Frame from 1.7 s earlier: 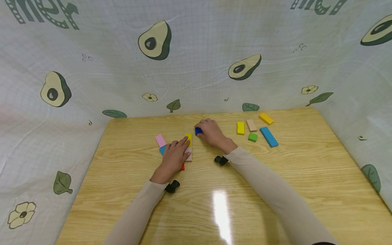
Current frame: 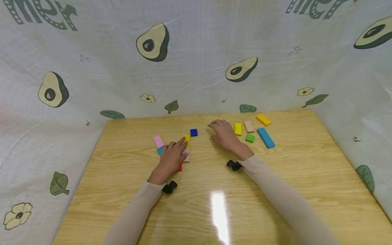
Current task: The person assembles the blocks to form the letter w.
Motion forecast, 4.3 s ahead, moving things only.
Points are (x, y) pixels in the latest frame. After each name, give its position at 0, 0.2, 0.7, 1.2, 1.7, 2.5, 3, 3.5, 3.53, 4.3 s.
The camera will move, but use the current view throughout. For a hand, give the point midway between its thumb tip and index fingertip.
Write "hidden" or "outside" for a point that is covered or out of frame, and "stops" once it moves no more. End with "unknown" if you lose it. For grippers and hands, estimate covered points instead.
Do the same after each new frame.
yellow rectangular block: (238, 129) (238, 129) (238, 129) (238, 129) (237, 130) (212, 138) (205, 138) (203, 139) stops
right hand: (211, 131) (220, 131) (236, 130) (240, 130) (238, 131) (212, 138) (205, 139) stops

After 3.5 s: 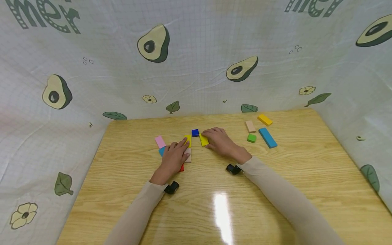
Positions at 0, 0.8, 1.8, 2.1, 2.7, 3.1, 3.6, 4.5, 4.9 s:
plain wooden rectangular block: (251, 127) (251, 127) (251, 127) (251, 127) (251, 127) (250, 126) (249, 126) (224, 143) (218, 153)
right hand: (204, 141) (205, 141) (239, 132) (249, 128) (255, 125) (253, 126) (252, 126) (225, 144) (218, 155)

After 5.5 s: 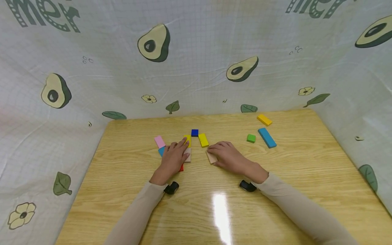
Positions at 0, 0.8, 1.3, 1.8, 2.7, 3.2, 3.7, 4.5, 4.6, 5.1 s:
small green square block: (251, 138) (251, 138) (251, 138) (251, 138) (251, 138) (251, 138) (252, 139) (246, 141) (244, 142) (233, 150)
right hand: (211, 159) (209, 158) (207, 157) (207, 157) (228, 152) (248, 143) (253, 142) (248, 142) (246, 143) (235, 153)

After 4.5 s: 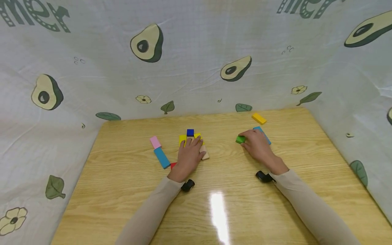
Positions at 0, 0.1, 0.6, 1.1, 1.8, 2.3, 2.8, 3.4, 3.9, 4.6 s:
small green square block: (241, 140) (239, 141) (228, 150) (224, 154) (220, 157) (216, 159) stops
right hand: (243, 141) (241, 142) (230, 152) (226, 156) (222, 160) (218, 161) (216, 161) (232, 153) (260, 144) (272, 142)

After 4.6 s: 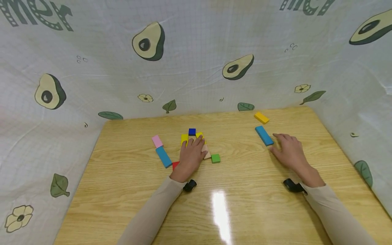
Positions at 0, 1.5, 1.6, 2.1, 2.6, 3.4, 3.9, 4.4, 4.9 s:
long light blue block: (265, 135) (261, 136) (261, 136) (260, 136) (259, 135) (257, 135) (251, 138) (238, 141) (230, 144)
right hand: (275, 142) (268, 142) (267, 141) (264, 137) (262, 136) (260, 136) (253, 139) (240, 143) (231, 145)

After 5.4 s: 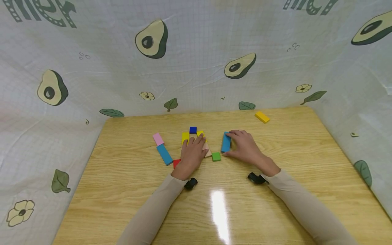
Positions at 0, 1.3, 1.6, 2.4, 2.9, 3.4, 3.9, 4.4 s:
right hand: (227, 144) (224, 146) (224, 146) (257, 128) (269, 122) (268, 122) (263, 120) (262, 118)

